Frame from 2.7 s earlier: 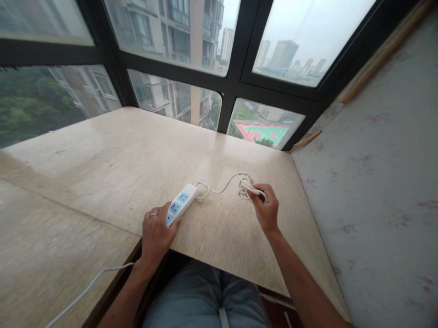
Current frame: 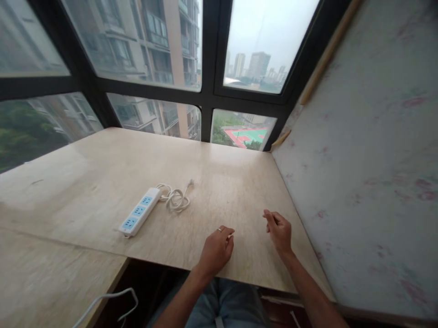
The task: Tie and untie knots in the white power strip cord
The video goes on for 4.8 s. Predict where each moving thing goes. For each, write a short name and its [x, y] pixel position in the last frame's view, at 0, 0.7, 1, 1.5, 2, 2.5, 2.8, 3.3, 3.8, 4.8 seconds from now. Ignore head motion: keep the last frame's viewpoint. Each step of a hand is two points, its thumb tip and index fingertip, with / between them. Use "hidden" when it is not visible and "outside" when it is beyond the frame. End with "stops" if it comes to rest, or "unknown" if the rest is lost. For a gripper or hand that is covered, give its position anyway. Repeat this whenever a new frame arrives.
left hand: [231, 236]/[235, 233] [233, 227]/[237, 226] [232, 227]/[236, 226] [233, 228]/[236, 227] [233, 229]/[237, 229] [233, 235]/[238, 234] [229, 242]/[236, 241] [230, 241]/[236, 240] [231, 248]/[237, 246] [230, 253]/[236, 253]
right hand: [265, 213]/[262, 218] [272, 216]/[270, 226] [274, 216]/[271, 224] [272, 216]/[270, 225] [274, 215]/[272, 223] [274, 215]/[272, 224] [273, 214]/[272, 224] [274, 212]/[273, 222] stops

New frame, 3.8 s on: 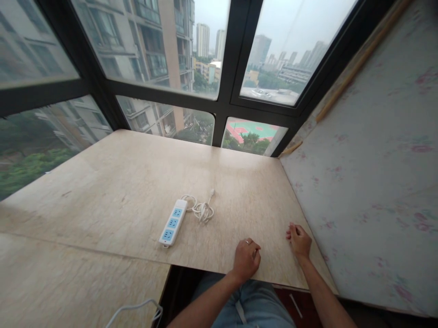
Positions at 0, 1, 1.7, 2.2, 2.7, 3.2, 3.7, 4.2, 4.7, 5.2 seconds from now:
white power strip with cord: [173, 222] [173, 222] [173, 222] [173, 222] [173, 222] [174, 225] [175, 228] [176, 222] [149, 247] [150, 255]
left hand: [255, 253]/[261, 252] [256, 258]/[261, 257] [255, 256]/[260, 254] [234, 241]/[237, 240] [206, 218]/[197, 208] [202, 222]/[190, 215] [204, 231]/[197, 219] [176, 231]/[171, 220] [145, 253]/[139, 239] [142, 260]/[137, 245]

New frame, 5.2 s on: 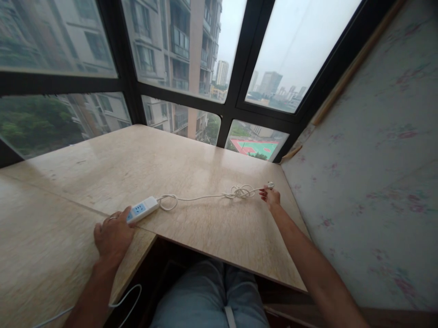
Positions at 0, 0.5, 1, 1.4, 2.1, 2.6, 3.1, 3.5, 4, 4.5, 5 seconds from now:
white power strip with cord: [139, 210] [132, 218] [136, 218] [143, 219] [146, 219] [142, 220] [140, 219] [136, 218] [133, 217] [136, 217] [142, 216]
left hand: [130, 221]/[129, 209] [172, 216]/[170, 201] [237, 227]/[233, 211] [240, 222]/[240, 218] [230, 217]/[232, 218] [236, 224]/[235, 220] [236, 225]/[237, 223] [233, 224]/[234, 223] [225, 219]/[226, 218] [229, 221]/[229, 219] [236, 229]/[235, 218]
right hand: [263, 185]/[264, 188] [268, 196]/[266, 196] [260, 210]/[258, 206] [259, 214]/[258, 211] [250, 222]/[246, 219] [249, 221]/[246, 220] [249, 221]/[246, 221] [250, 220]/[247, 219] [250, 220]/[248, 220] [250, 221]/[247, 221] [249, 228]/[243, 228]

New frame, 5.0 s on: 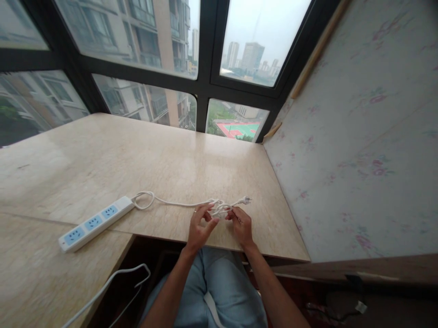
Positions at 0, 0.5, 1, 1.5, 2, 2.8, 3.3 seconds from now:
white power strip with cord: [96, 223] [98, 222] [103, 219] stops
left hand: [216, 216]/[215, 205] [213, 212]/[219, 209] [215, 215]/[221, 210] [219, 216]/[223, 209] [222, 211]/[223, 211] [217, 211]/[220, 213] [214, 209]/[216, 213]
right hand: [231, 212]/[225, 213] [234, 212]/[226, 215] [233, 212]/[229, 201] [229, 215]/[228, 204] [232, 208]/[231, 202] [222, 215]/[222, 214] [235, 211]/[232, 209]

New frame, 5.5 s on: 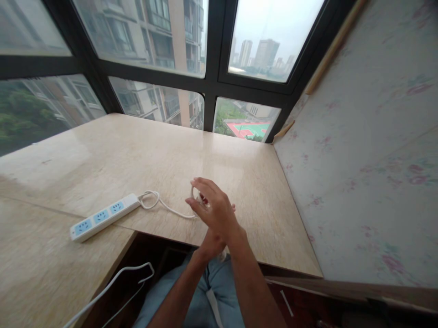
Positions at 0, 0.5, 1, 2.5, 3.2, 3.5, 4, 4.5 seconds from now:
white power strip with cord: [104, 217] [102, 216] [104, 217] [102, 221] [121, 218] [124, 214] [144, 206] [151, 207]
left hand: [233, 223]/[235, 210] [229, 187]/[238, 186] [254, 206]/[258, 203] [154, 210]/[146, 199] [161, 202]/[162, 203] [161, 201]/[163, 203] [177, 203]/[179, 201] [190, 222]/[191, 218]
right hand: [189, 200]/[187, 184] [199, 219]/[198, 199] [272, 209]/[256, 210] [274, 200]/[279, 192] [193, 211]/[191, 217] [209, 210]/[207, 212] [214, 222]/[212, 217] [198, 204]/[195, 203]

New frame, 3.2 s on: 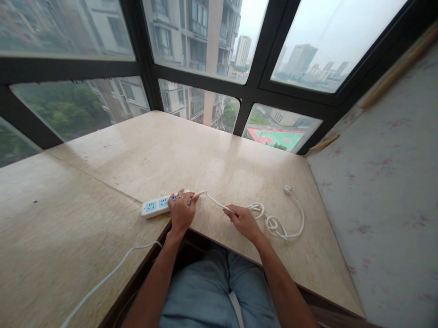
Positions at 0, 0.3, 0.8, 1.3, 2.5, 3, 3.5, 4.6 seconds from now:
white power strip with cord: [164, 203] [168, 201] [184, 196] [190, 199] [200, 202] [205, 203] [214, 201] [229, 210]
left hand: [197, 196]/[197, 197] [198, 195]/[198, 197] [215, 200]/[215, 199] [223, 220]/[223, 216] [230, 211]/[232, 214] [221, 214]/[223, 219] [216, 209]/[218, 214] [210, 207]/[210, 215]
right hand: [226, 211]/[223, 216] [241, 212]/[238, 214] [244, 225]/[241, 220] [233, 205]/[228, 203] [238, 215]/[234, 212] [245, 212]/[245, 211] [250, 220]/[248, 218] [258, 219]/[255, 220]

